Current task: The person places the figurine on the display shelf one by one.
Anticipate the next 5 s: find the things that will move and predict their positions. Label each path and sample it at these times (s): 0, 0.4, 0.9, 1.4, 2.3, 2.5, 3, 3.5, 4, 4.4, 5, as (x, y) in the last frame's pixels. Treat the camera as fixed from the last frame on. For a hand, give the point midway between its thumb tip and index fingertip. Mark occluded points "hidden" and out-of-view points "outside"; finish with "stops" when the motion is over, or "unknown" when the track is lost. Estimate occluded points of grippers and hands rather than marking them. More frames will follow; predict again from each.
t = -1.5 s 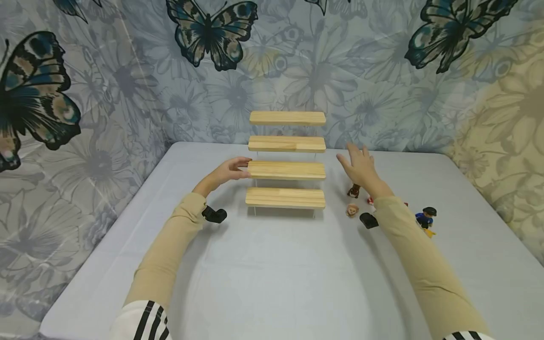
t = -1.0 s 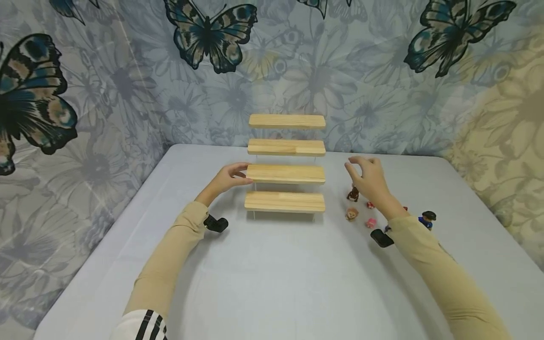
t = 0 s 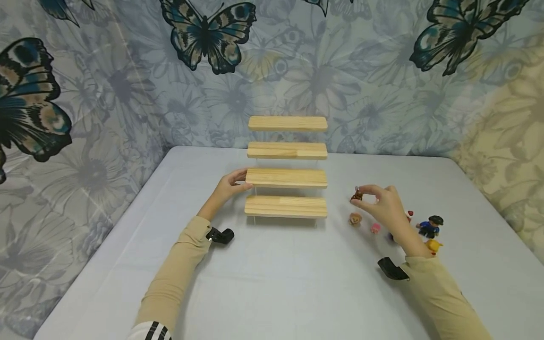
small tan lion figurine: (355, 219) (355, 219) (355, 219) (353, 218) (354, 220) (355, 219) (355, 214) (360, 193) (357, 178) (351, 172) (346, 164)
right hand: (363, 195) (362, 204) (362, 210) (362, 213) (361, 217) (362, 217) (363, 210) (368, 188) (368, 171) (362, 165) (355, 159)

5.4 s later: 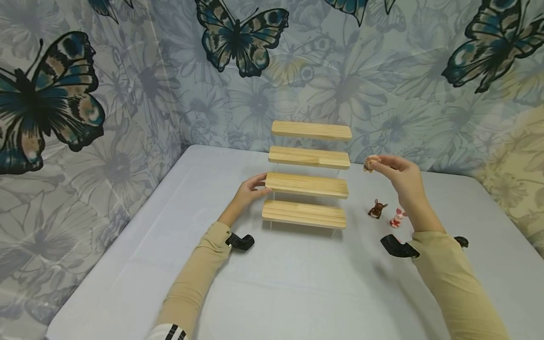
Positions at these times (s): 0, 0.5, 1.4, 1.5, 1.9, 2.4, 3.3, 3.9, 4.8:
small tan lion figurine: (371, 163) (362, 151) (338, 131) (335, 130) (322, 121) (302, 118) (286, 118) stops
right hand: (382, 158) (374, 146) (348, 126) (345, 125) (330, 117) (311, 113) (294, 115) stops

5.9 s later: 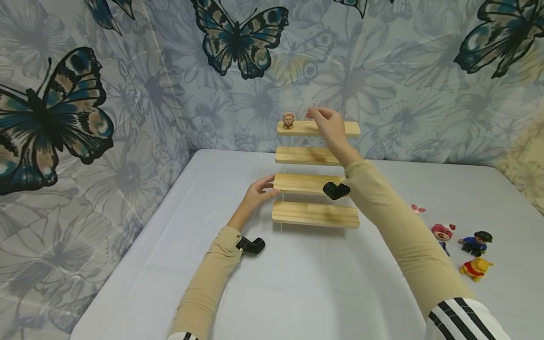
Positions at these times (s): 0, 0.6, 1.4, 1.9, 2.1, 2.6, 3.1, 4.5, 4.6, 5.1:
right hand: (315, 109) (320, 111) (330, 133) (345, 146) (350, 149) (369, 158) (386, 168) (407, 207) (410, 209) (416, 222)

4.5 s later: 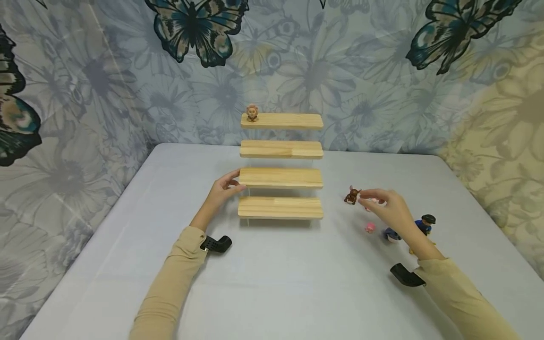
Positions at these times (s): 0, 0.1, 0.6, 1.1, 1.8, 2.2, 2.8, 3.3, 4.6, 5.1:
tiny pink figurine: (371, 228) (371, 228) (371, 228) (371, 228) (368, 227) (368, 226) (371, 215) (369, 208) (363, 184) (359, 178)
right hand: (367, 197) (370, 200) (376, 212) (379, 221) (375, 227) (375, 228) (377, 216) (376, 208) (371, 183) (368, 177)

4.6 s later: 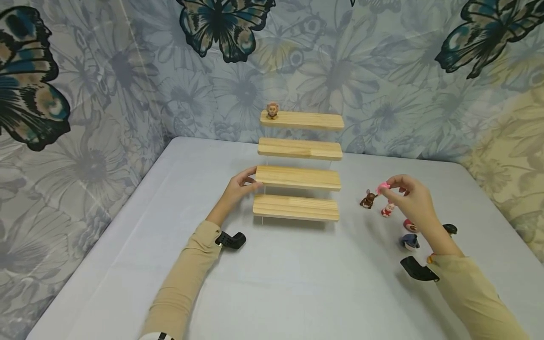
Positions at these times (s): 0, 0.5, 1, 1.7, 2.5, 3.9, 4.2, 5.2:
tiny pink figurine: (383, 188) (378, 181) (372, 175) (371, 150) (355, 131) (319, 112) (311, 113) (298, 112)
right hand: (392, 188) (387, 181) (381, 174) (379, 149) (362, 128) (325, 107) (317, 109) (303, 108)

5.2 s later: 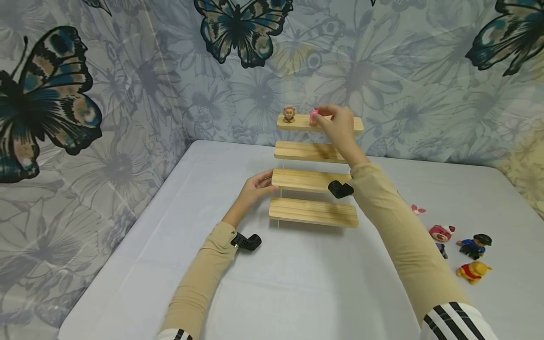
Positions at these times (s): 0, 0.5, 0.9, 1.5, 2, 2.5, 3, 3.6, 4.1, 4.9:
right hand: (320, 111) (318, 110) (315, 112) (315, 114) (322, 112) (337, 116) (341, 117) (346, 128) (352, 137) (358, 150)

